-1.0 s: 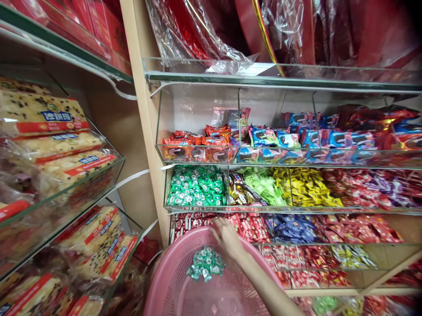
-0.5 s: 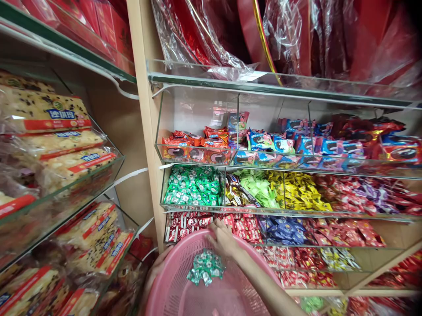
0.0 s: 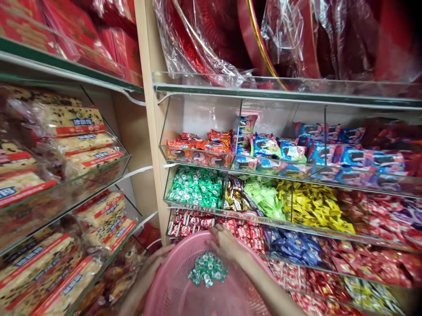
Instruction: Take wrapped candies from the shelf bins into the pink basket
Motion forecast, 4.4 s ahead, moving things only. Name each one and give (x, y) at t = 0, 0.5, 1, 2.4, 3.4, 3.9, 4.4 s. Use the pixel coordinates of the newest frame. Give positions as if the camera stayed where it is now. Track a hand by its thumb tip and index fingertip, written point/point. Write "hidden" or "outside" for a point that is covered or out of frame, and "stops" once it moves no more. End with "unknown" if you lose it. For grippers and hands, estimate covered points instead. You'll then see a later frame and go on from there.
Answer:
pink plastic basket: (212, 288) (208, 299) (195, 301) (193, 280) (202, 286) (203, 293) (201, 293)
right hand: (208, 241)/(208, 231) (208, 249)/(203, 233) (204, 256)/(197, 242) (206, 233)/(203, 238) (216, 194)/(217, 195) (217, 195)/(215, 197) (207, 223)/(204, 220)

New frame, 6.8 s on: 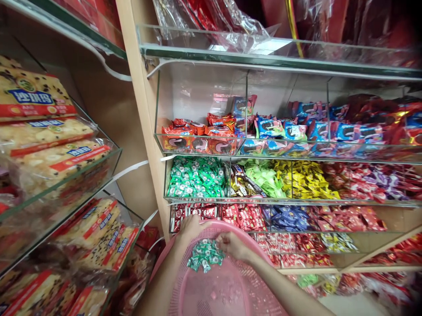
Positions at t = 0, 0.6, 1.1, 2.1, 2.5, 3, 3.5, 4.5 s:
green wrapped candy: (216, 243) (212, 258) hidden hidden hidden hidden hidden hidden
green wrapped candy: hidden hidden hidden (209, 178) (217, 254) hidden hidden hidden
green wrapped candy: hidden hidden hidden hidden hidden hidden (213, 189) (213, 243)
right hand: (217, 245)/(219, 246) (211, 272)/(216, 269) (217, 254)/(220, 256) (210, 183)/(207, 184) (216, 253)/(221, 253) unknown

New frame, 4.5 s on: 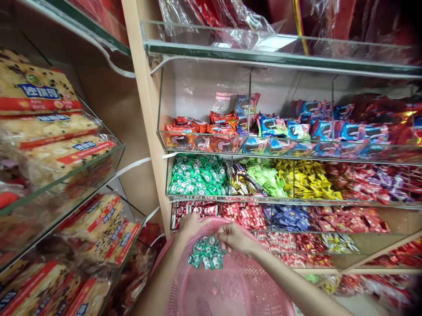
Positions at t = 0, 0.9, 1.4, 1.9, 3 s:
green wrapped candy: hidden hidden hidden (208, 181) (210, 227)
right hand: (215, 234)/(220, 241) (217, 234)/(223, 244) (210, 187)/(209, 185) (210, 184)/(211, 189) (213, 223)/(208, 224)

